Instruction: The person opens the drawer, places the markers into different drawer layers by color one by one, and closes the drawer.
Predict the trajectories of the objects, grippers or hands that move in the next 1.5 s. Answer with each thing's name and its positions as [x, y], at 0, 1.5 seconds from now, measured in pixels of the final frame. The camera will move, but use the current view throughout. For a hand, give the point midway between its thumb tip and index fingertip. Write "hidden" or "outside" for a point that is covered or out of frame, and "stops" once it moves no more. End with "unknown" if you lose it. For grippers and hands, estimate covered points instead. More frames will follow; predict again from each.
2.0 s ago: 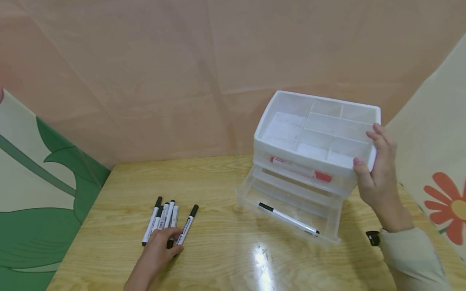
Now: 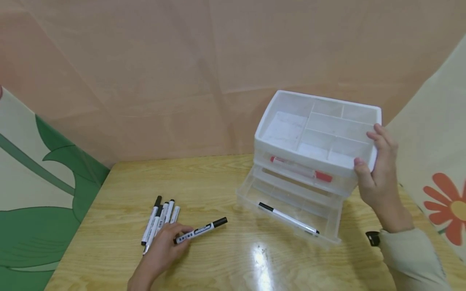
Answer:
black-capped marker with bold label: [201, 230] [223, 209]
left hand: [200, 237] [221, 214]

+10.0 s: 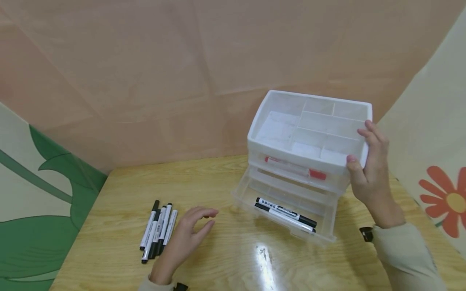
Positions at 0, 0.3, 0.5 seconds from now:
left hand: [225, 218] [219, 220] [213, 221]

